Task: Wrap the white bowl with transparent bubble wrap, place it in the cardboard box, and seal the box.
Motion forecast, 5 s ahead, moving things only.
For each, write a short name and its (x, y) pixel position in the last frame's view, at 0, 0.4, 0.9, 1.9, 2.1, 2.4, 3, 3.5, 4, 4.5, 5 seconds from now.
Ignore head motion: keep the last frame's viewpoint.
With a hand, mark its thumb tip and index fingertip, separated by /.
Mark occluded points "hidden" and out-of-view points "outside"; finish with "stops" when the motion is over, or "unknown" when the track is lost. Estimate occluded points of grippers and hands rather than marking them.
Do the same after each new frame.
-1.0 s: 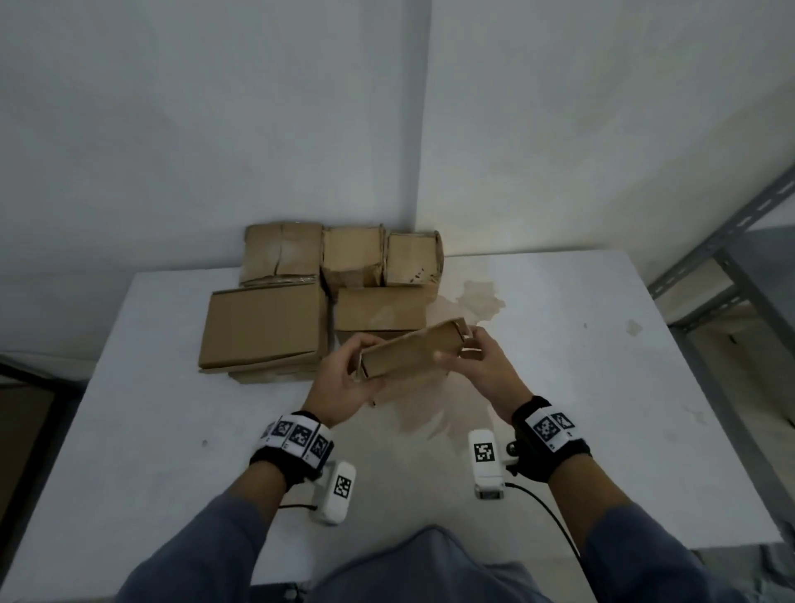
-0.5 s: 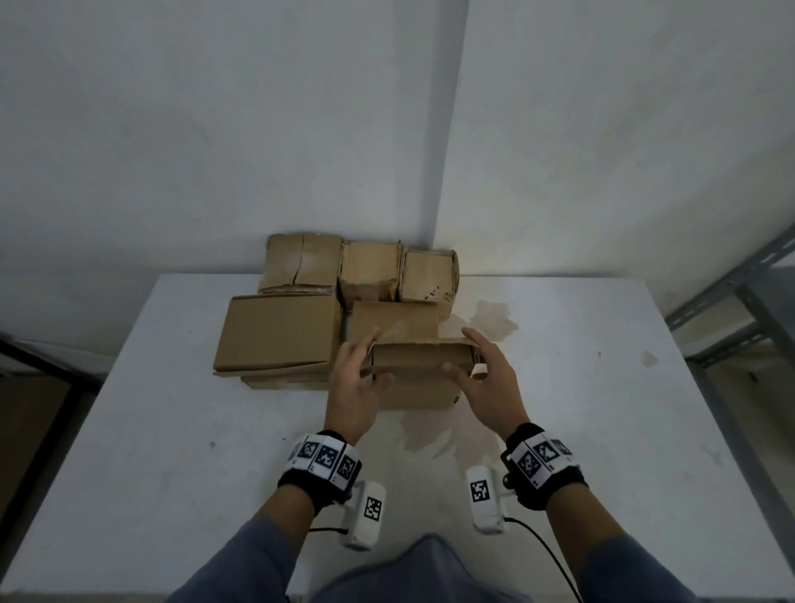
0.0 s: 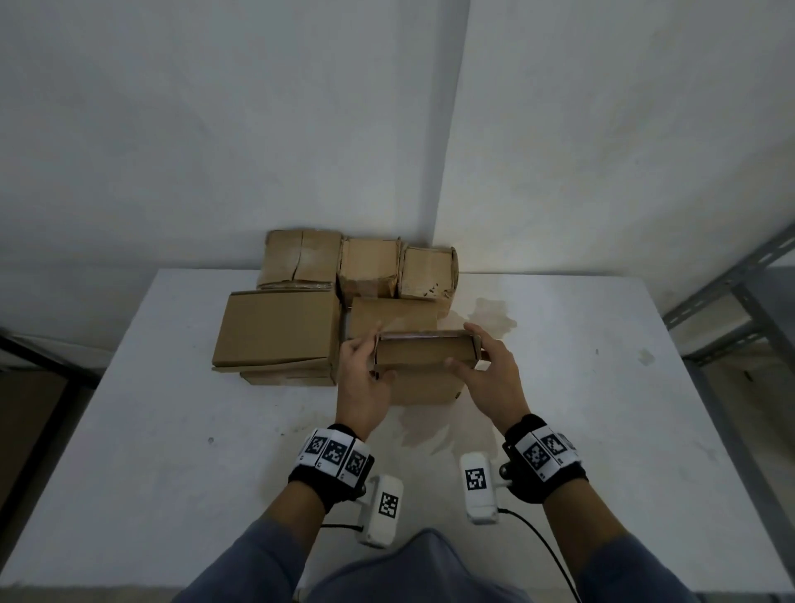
left hand: (387, 371)/(377, 319) (385, 371)/(373, 327) (390, 369)/(382, 330) (394, 367)/(382, 331) (393, 366)/(383, 330) (394, 365)/(383, 328) (383, 350)/(389, 328) (381, 362)/(386, 334) (380, 362)/(383, 357) (390, 340)/(402, 335) (392, 344)/(404, 345)
right hand: (448, 359)/(464, 325) (447, 363)/(445, 330) (456, 354)/(447, 330) (491, 361)/(482, 328) (490, 355)/(473, 326) (487, 349)/(477, 327) (492, 358)/(478, 330) (489, 360)/(481, 337) (483, 363)/(485, 352) (471, 339)/(460, 353) (471, 340)/(459, 353)

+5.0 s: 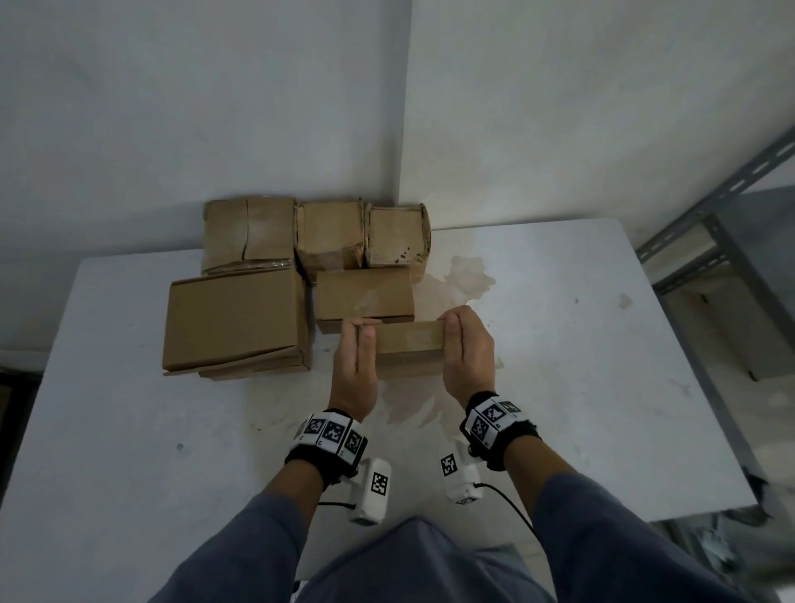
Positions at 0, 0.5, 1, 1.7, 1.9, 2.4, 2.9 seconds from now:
flat brown cardboard box: (409, 346) (444, 389) (483, 438) (256, 317) (226, 302) (233, 305) (222, 308)
left hand: (367, 327)/(380, 327) (443, 424)/(430, 387) (477, 498)/(477, 386) (261, 385)/(262, 278) (218, 361)/(235, 264) (222, 360)/(249, 276) (227, 351)/(249, 318)
right hand: (454, 314)/(441, 328) (475, 343)/(477, 330) (501, 389)/(503, 378) (310, 325)/(328, 274) (273, 321)/(284, 275) (286, 325)/(290, 287) (304, 335)/(301, 334)

